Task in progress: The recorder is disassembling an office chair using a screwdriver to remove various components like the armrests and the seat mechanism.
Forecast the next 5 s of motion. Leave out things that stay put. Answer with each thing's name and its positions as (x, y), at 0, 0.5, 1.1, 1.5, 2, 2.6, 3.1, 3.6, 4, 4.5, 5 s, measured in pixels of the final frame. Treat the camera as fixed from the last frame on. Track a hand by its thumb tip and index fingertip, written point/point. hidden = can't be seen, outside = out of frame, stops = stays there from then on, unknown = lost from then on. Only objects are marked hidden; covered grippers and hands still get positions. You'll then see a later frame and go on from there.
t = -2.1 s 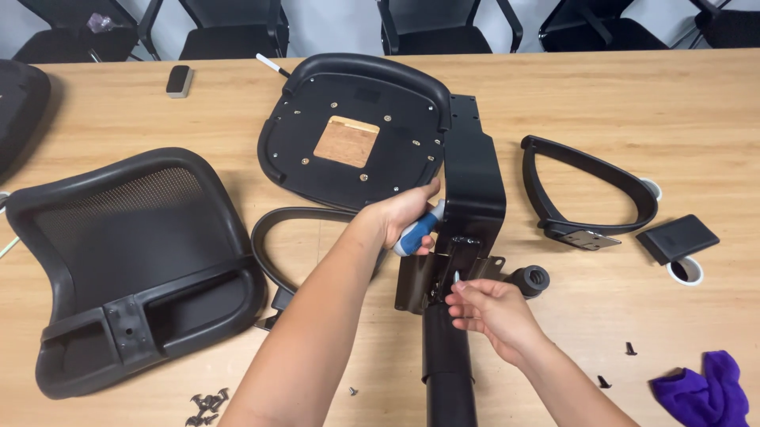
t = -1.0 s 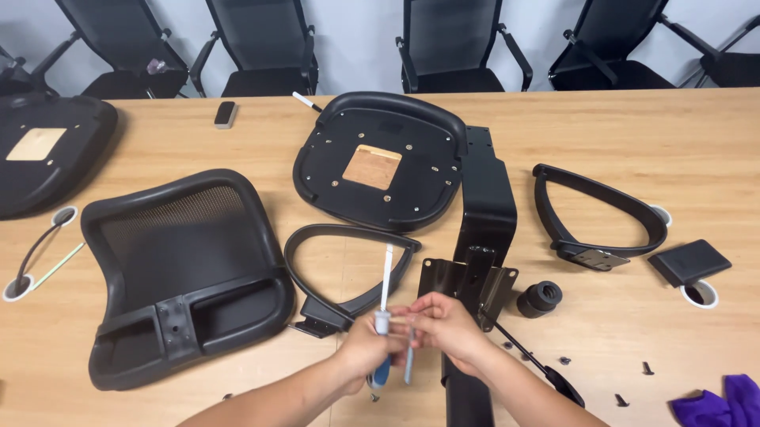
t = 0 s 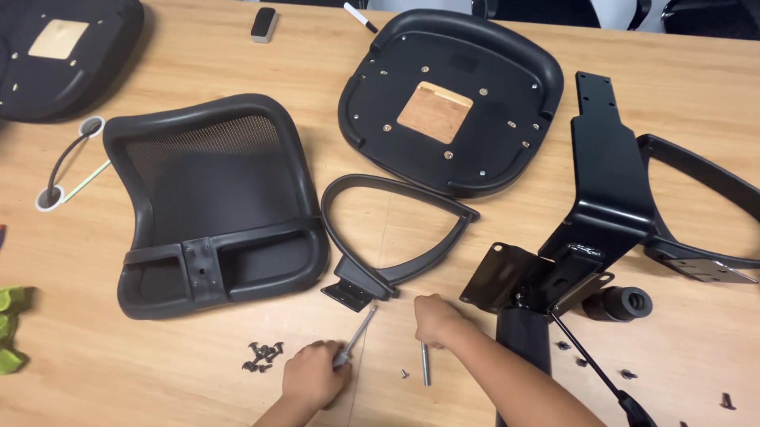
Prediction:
blue-handled screwdriver: (343, 356) (343, 371) stops
long silver bolt: (425, 358) outside stops
black L-shaped backrest bracket: (612, 190) (612, 190) (607, 185) (630, 208) (630, 208) (630, 208) (630, 208) (630, 208) (630, 208) (630, 208) (620, 208)
small wire cotter clip: hidden hidden hidden hidden hidden hidden hidden (583, 323) (575, 322) (575, 320) (662, 224)
left hand: (348, 367)/(342, 350) (369, 341)/(344, 336) (598, 200)/(587, 205) (541, 235)/(524, 246) (529, 298)/(527, 299) (529, 308)/(530, 307) (528, 304)/(528, 313) (528, 300)/(527, 309) (539, 300)/(534, 309) (533, 301)/(522, 311) (531, 300)/(523, 323)
right hand: (426, 336)/(427, 331) (418, 305)/(423, 278) (668, 213)/(673, 206) (617, 273)/(597, 288) (572, 326)/(561, 321) (577, 329)/(575, 325) (573, 325)/(580, 328) (604, 317)/(597, 321) (592, 314)/(582, 322) (605, 313)/(590, 318) (676, 229)/(669, 240)

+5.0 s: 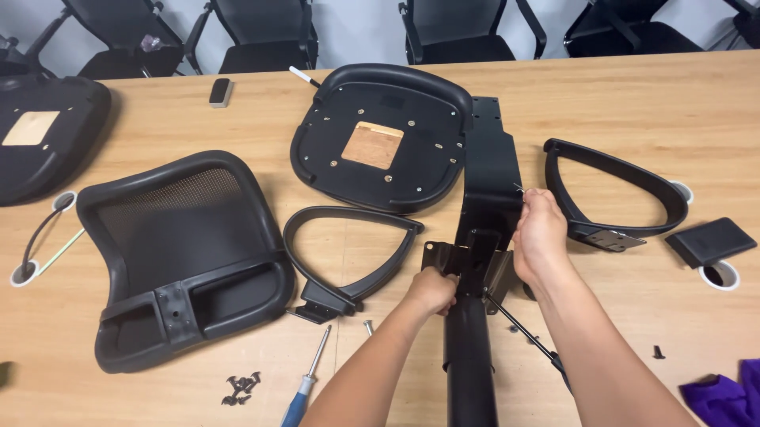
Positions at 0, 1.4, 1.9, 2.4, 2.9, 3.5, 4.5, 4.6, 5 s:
black L-shaped backrest bracket: (492, 183) (494, 183) (496, 184) (494, 182) (522, 167) (517, 160) (481, 187) stops
short silver pivot pin: hidden hidden hidden hidden (421, 272) (428, 283) (447, 169) (448, 170) (432, 180)
small wire cotter clip: (520, 189) (493, 285) (521, 199) (517, 184) (563, 155) hidden hidden hidden hidden
left hand: (455, 275)/(453, 296) (459, 278)/(458, 285) (456, 278)/(449, 283) (444, 275)/(443, 290) (407, 259)/(406, 270) (423, 250)/(417, 266) (449, 159)/(450, 173) (451, 160)/(451, 176) (436, 170)/(431, 183)
right hand: (530, 190)/(526, 199) (510, 278)/(502, 285) (532, 201)/(524, 209) (529, 185)/(522, 189) (582, 154)/(574, 161) (545, 124)/(557, 124) (500, 195)/(503, 181) (497, 196)/(502, 188) (486, 203)/(490, 197)

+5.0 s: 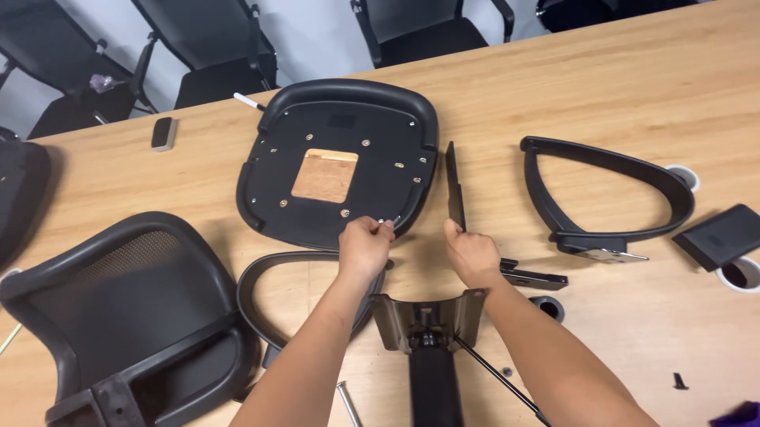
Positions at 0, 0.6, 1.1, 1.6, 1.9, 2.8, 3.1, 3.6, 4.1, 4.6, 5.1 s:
black L-shaped backrest bracket: (457, 213) (445, 225) stops
chair base with column and seat mechanism: (433, 385) (433, 385) (433, 385) (433, 385) (433, 385) (431, 418) outside outside outside outside outside
short silver pivot pin: (393, 222) (412, 222) (556, 251) (605, 359) (591, 358) (586, 377) (585, 383) stops
small wire cotter clip: hidden hidden hidden hidden (576, 355) hidden hidden outside outside outside hidden
left hand: (389, 221)/(386, 236) (405, 228)/(401, 235) (572, 276)/(549, 279) (551, 338)/(542, 328) (530, 330)/(529, 324) (450, 384)/(410, 361) (434, 416)/(429, 397) outside outside outside outside
right hand: (458, 240)/(461, 233) (453, 229)/(460, 226) (564, 252)/(561, 253) (608, 366)/(612, 366) (593, 360)/(595, 357) (448, 332)/(459, 302) (450, 326)/(448, 323) (494, 365)/(479, 350) unknown

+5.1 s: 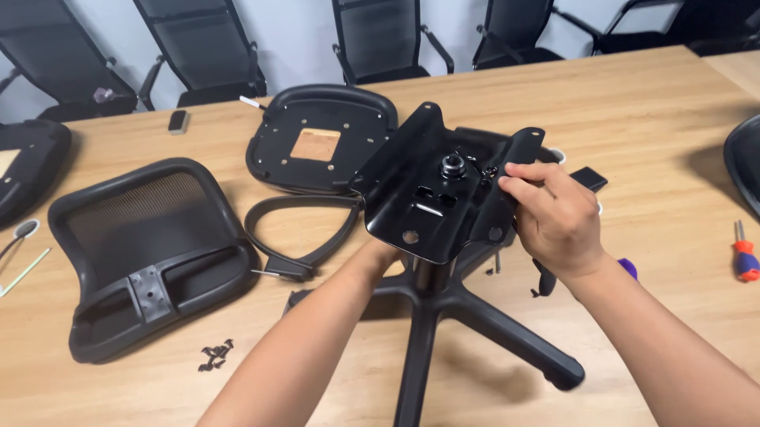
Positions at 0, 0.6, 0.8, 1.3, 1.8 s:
chair base with column and seat mechanism: (437, 249) (418, 234) (418, 232) (386, 256) (359, 311)
left hand: (463, 208)/(459, 172) (433, 226)/(431, 196) (435, 225)/(434, 195) (400, 228)/(380, 186) (336, 243)/(328, 224)
right hand: (521, 186)/(507, 180) (504, 216)/(494, 205) (504, 216)/(493, 204) (496, 218)/(493, 202) (521, 238)/(493, 213)

